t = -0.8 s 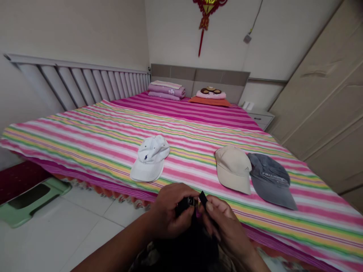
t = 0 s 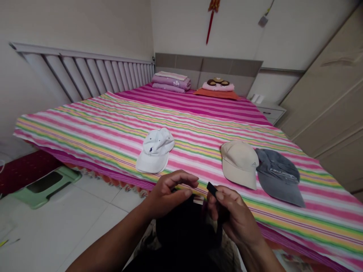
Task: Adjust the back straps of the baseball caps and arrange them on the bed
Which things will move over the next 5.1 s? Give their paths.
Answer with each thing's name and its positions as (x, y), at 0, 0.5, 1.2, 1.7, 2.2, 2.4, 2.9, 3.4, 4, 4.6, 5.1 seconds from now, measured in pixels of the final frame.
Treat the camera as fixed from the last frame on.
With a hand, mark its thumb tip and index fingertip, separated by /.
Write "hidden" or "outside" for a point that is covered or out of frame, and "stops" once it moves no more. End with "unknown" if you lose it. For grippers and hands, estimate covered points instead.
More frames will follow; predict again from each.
navy baseball cap: (186, 230) (186, 238) (189, 245) (192, 241) (194, 242) (195, 243) (196, 246) (195, 249) (193, 244) (192, 248) (190, 250)
left hand: (192, 195)/(198, 181) (197, 209)/(199, 198) (198, 214)/(205, 204) (194, 205)/(198, 193) (200, 203)/(204, 202) (202, 210)/(209, 204) (202, 210)/(210, 201) (209, 211)/(218, 200) (207, 211)/(209, 196) (205, 211)/(205, 189) (204, 211)/(204, 183)
right hand: (214, 191)/(210, 201) (212, 195)/(209, 208) (216, 195)/(215, 206) (214, 201)/(218, 218) (208, 201)/(209, 217) (212, 199)/(210, 210) (212, 203)/(211, 212) (206, 210)/(208, 213) (214, 199)/(214, 210) (209, 200)/(209, 210) (208, 201)/(209, 209)

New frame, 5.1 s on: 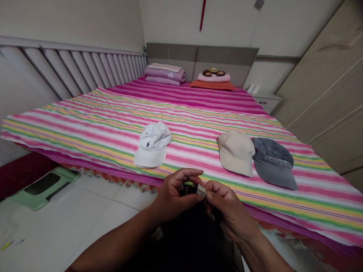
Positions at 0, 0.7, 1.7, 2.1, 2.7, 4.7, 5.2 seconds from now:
navy baseball cap: (190, 236) (188, 230) (197, 231) (200, 232) (204, 222) hidden (205, 189)
left hand: (203, 199)/(201, 173) (200, 199)/(198, 171) (192, 184)/(204, 176) (203, 180)/(198, 192) (206, 181)/(199, 187) unknown
right hand: (206, 190)/(207, 197) (207, 193)/(208, 202) (208, 193)/(213, 199) (206, 190)/(211, 196) (220, 183)/(212, 193) unknown

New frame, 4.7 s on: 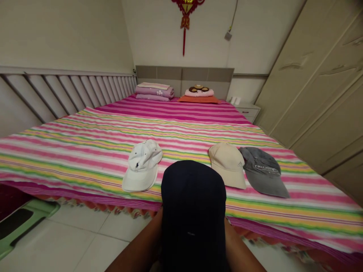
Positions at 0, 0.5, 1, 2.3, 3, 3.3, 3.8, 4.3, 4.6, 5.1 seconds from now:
navy baseball cap: hidden (203, 204) (192, 193) (196, 154) (187, 159) stops
white cap with polo logo: (142, 164) (142, 164) (142, 164) (142, 164) (142, 164) (142, 164) (124, 159) (123, 160) (122, 151) (155, 162)

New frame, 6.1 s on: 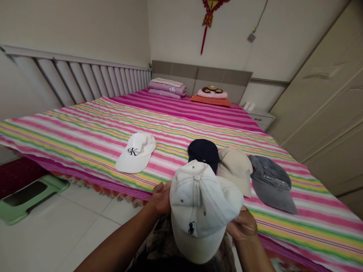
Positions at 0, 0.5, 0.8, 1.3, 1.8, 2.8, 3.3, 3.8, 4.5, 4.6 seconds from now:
white cap with polo logo: (201, 208) (203, 207) (208, 218) (202, 228) (201, 235) (194, 241) stops
right hand: (231, 211)/(220, 194) (241, 214)/(221, 193) (239, 222)/(228, 212) (243, 228)/(230, 220) (251, 223)/(242, 230) (229, 203)/(226, 208) (219, 203)/(219, 212) (212, 203)/(207, 204) (212, 203)/(211, 213) (212, 204)/(212, 215)

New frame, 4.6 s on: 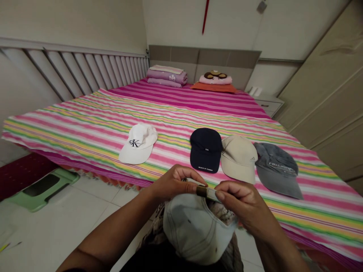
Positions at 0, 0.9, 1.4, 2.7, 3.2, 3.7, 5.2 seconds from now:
white cap with polo logo: (197, 227) (197, 227) (196, 224) (194, 228) (194, 230) (191, 223) (185, 227)
left hand: (201, 189)/(203, 184) (204, 192)/(206, 187) (203, 190)/(200, 184) (207, 199)/(209, 185) (207, 200)/(211, 187) (199, 182)/(201, 176) (202, 194)/(205, 182)

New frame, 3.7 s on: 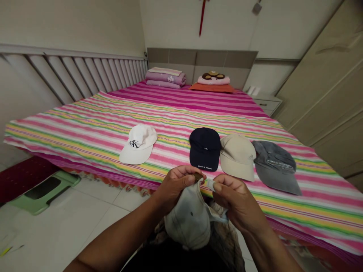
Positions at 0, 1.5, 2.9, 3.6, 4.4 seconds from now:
white cap with polo logo: (190, 218) (185, 221) (186, 220) (184, 221) (183, 221)
left hand: (197, 178)/(199, 173) (200, 189)/(203, 178) (195, 186)/(194, 174) (196, 189)/(193, 178) (196, 181)/(199, 187)
right hand: (213, 183)/(215, 191) (206, 184)/(210, 193) (204, 189)/(206, 198) (202, 185)/(203, 194) (200, 188)/(205, 195)

